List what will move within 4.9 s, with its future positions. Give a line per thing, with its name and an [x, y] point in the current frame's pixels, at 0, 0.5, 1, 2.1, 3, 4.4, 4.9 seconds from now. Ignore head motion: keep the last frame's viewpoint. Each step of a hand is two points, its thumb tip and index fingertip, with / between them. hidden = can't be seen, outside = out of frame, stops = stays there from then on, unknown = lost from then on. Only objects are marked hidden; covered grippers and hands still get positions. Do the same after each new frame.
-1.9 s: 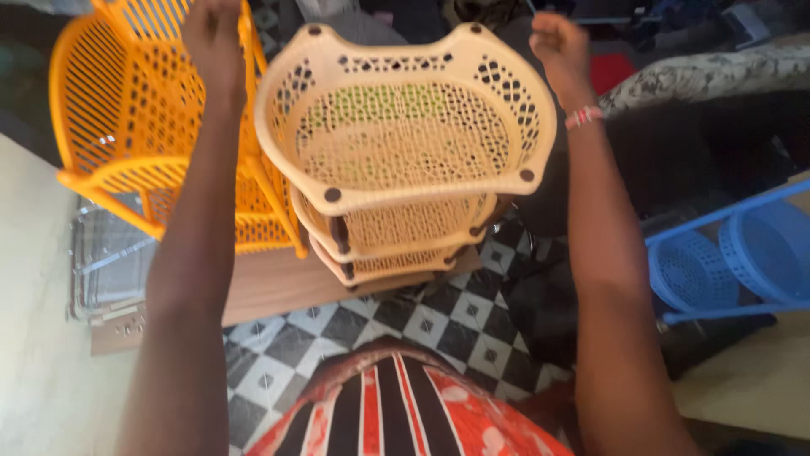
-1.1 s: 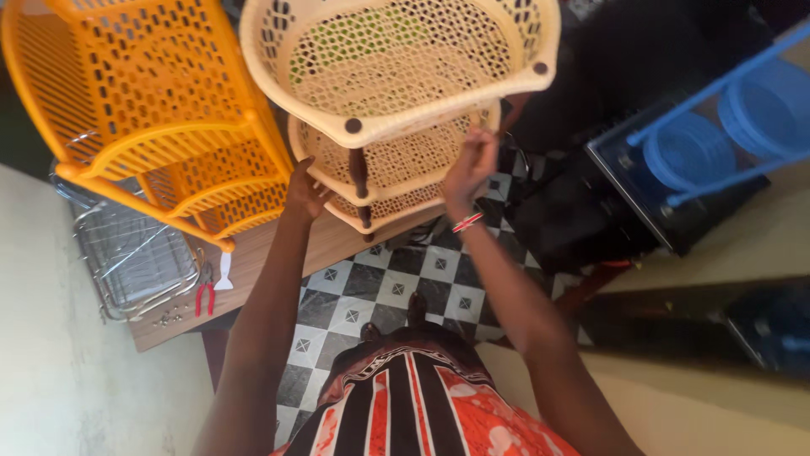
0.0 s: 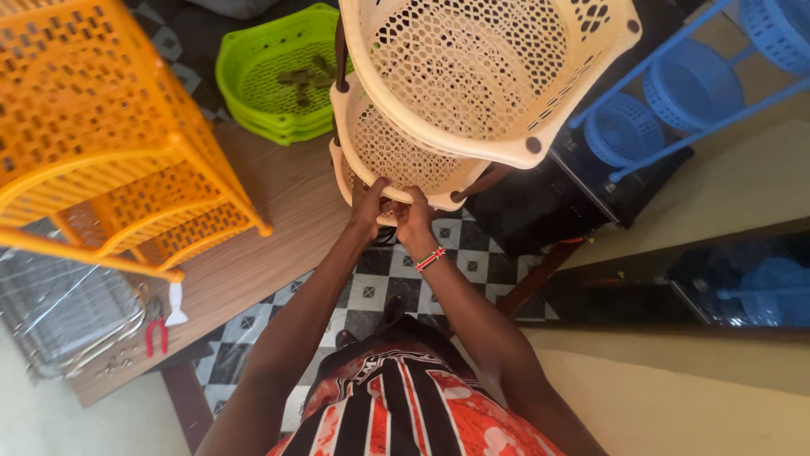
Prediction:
beige three-tier basket rack: [449, 95] [502, 55] [546, 18] outside outside outside outside
left hand: [387, 180]/[377, 169] [386, 117]/[388, 116] [431, 40]/[439, 54] [502, 45]/[486, 42] [502, 95]/[488, 93] [381, 83]/[379, 71] [304, 109]/[286, 94]
right hand: [408, 187]/[408, 188] [489, 152]/[489, 150] [538, 121]/[529, 110] [498, 103]/[491, 105] [511, 101]/[511, 102] [412, 94]/[410, 92] [341, 83]/[333, 73]

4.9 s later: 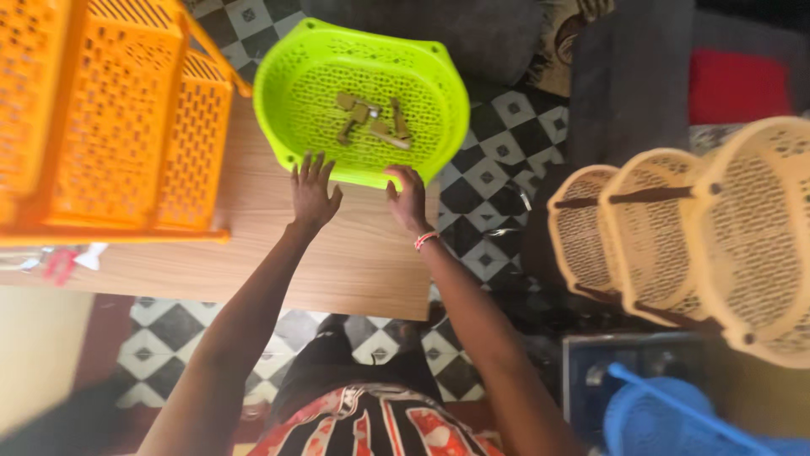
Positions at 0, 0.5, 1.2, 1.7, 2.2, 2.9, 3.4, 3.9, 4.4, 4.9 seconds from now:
lime green perforated basket: [361, 101] [383, 121] [393, 116] [394, 109] [385, 108] [377, 104] [373, 112] [382, 104] [381, 110] [387, 113]
left hand: [339, 184]/[332, 159] [329, 177]/[296, 159] [329, 173]/[325, 167] [327, 168]/[310, 158] [320, 169]/[310, 147] [300, 154]/[285, 135] [253, 160]/[281, 144] [283, 155]/[300, 145] [272, 152]/[294, 139] [274, 145]/[302, 139]
right hand: [391, 181]/[389, 168] [400, 168]/[402, 150] [430, 147]/[423, 144] [429, 157]/[442, 136] [452, 175]/[464, 168] [456, 175]/[469, 163] [470, 157]/[473, 150] [483, 142]/[473, 143] [474, 168]/[473, 156] [482, 167]/[476, 161]

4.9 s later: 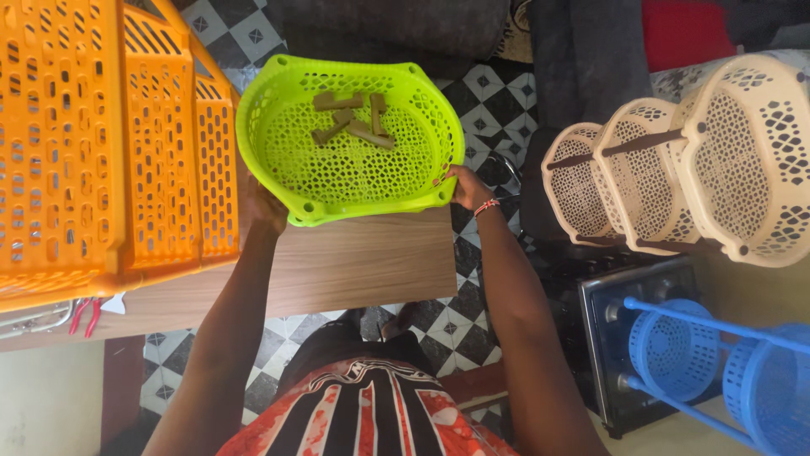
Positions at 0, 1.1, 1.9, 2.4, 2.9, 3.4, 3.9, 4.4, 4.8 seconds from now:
lime green perforated basket: [349, 139] [365, 158] [352, 156] [364, 133] [376, 129] [392, 112] [400, 78] [398, 78] [377, 88]
olive plastic leg piece: hidden [382, 150] [382, 150] [378, 132] [412, 146] [546, 155] hidden hidden hidden
left hand: [248, 170]/[274, 164] [283, 202]/[288, 194] [292, 213]/[287, 195] [299, 207]/[283, 180] [295, 184]/[283, 161] [309, 166]/[302, 145] [306, 128]/[315, 109] [252, 102]/[271, 80] [367, 126]/[363, 114]
right hand: [446, 173]/[439, 168] [430, 119]/[441, 112] [421, 99]/[428, 84] [387, 143]/[387, 114] [406, 160]/[418, 128] [522, 153]/[551, 141] [544, 144]/[513, 127] [492, 153]/[481, 139] [456, 165]/[461, 149]

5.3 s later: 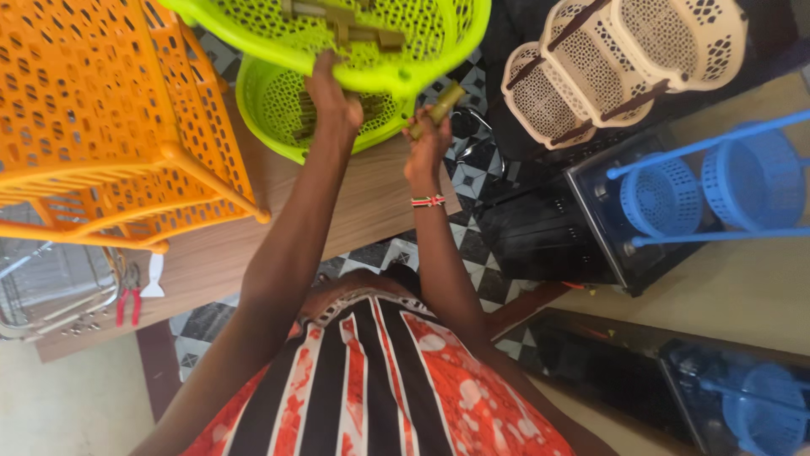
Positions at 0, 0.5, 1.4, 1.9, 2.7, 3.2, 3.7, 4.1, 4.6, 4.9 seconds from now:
lime green perforated basket: [335, 25] outside outside outside [280, 12] [284, 15] [344, 29] [371, 14] [361, 24] [365, 31]
olive plastic leg piece: [437, 109] [414, 42] [407, 55] [398, 74] [390, 102] [381, 116] [351, 151] [316, 111] [282, 93] [291, 106]
left hand: [330, 52]/[325, 45] outside [344, 5]/[336, 7] [339, 34]/[327, 31] [339, 64]/[323, 59] [332, 84]/[317, 74] [314, 78]/[325, 71] [333, 116]/[334, 117] [359, 113]/[342, 102] [362, 118]/[346, 106]
right hand: [423, 111]/[426, 104] [403, 51]/[397, 55] [402, 55]/[393, 62] [401, 65]/[396, 63] [419, 64]/[403, 73] [411, 79]/[399, 81] [459, 62]/[444, 53] [441, 80]/[435, 67] [427, 90]/[461, 72] [371, 71]/[382, 53]

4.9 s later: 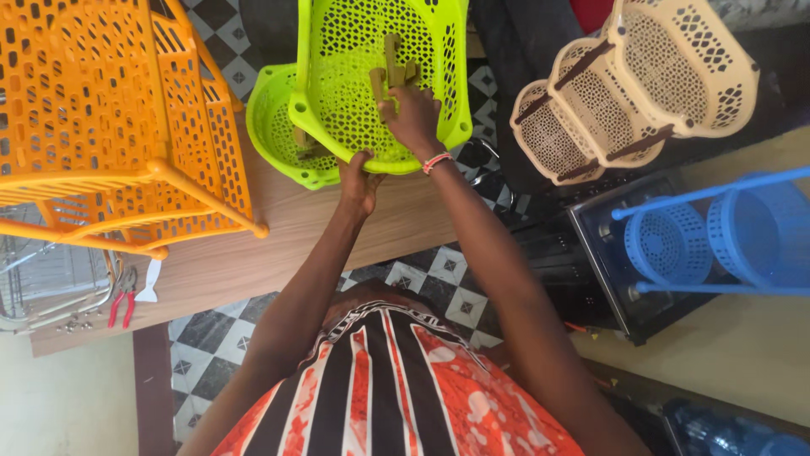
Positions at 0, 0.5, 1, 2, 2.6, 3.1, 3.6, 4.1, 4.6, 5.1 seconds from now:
lime green perforated basket: [380, 73] [376, 76] [355, 62] [337, 53] [363, 47] [346, 22] [357, 17] [374, 5] [389, 5] [388, 14]
olive plastic leg piece: [381, 94] [357, 109] [496, 66] hidden [412, 115] [409, 118] [391, 111] [384, 113] stops
left hand: [370, 155]/[355, 141] [360, 160]/[343, 143] [310, 130]/[320, 121] [270, 104]/[282, 98] [328, 112]/[327, 104] [310, 70]/[318, 66] [314, 60]/[322, 57] [319, 49]/[334, 46] stops
right hand: [383, 110]/[394, 94] [374, 123]/[376, 111] [488, 86]/[490, 77] [413, 88]/[402, 84] [435, 98]/[421, 91] [394, 119]/[405, 117] [378, 119]/[386, 104] [375, 125]/[386, 105] [376, 128]/[387, 114] [374, 130]/[385, 112]

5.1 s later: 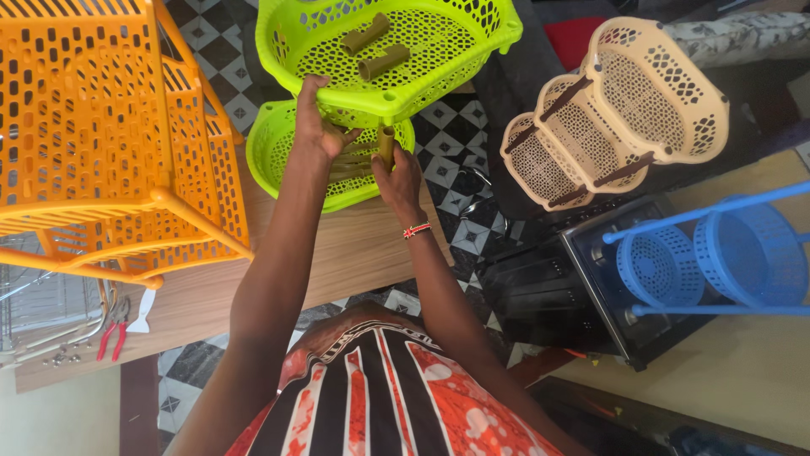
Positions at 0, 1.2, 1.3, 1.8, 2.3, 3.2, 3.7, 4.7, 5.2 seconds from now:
lime green perforated basket: [386, 51] [381, 60] [373, 60] [344, 66] [344, 77] [368, 102] [373, 89] [349, 89] [356, 92]
olive plastic leg piece: [386, 144] [386, 151] [387, 148] [378, 156] [376, 172] [353, 203] hidden hidden hidden
olive plastic leg piece: [383, 62] [383, 62] [383, 62] [383, 62] [383, 62] [383, 62] [383, 62] [338, 133] [348, 110]
left hand: [323, 80]/[337, 79] [328, 94]/[337, 94] [330, 101]/[335, 101] [324, 120]/[305, 111] [325, 142]/[303, 131] [308, 153]/[312, 148] [351, 201]/[335, 187] [349, 152]/[350, 150] [335, 150]/[340, 148]
right hand: [374, 158]/[384, 141] [374, 157]/[385, 144] [377, 152]/[386, 142] [410, 136]/[385, 146] [398, 142]/[383, 146] [445, 134]/[426, 136] [419, 151]/[420, 148] [343, 133]/[341, 121] [363, 117]/[359, 103]

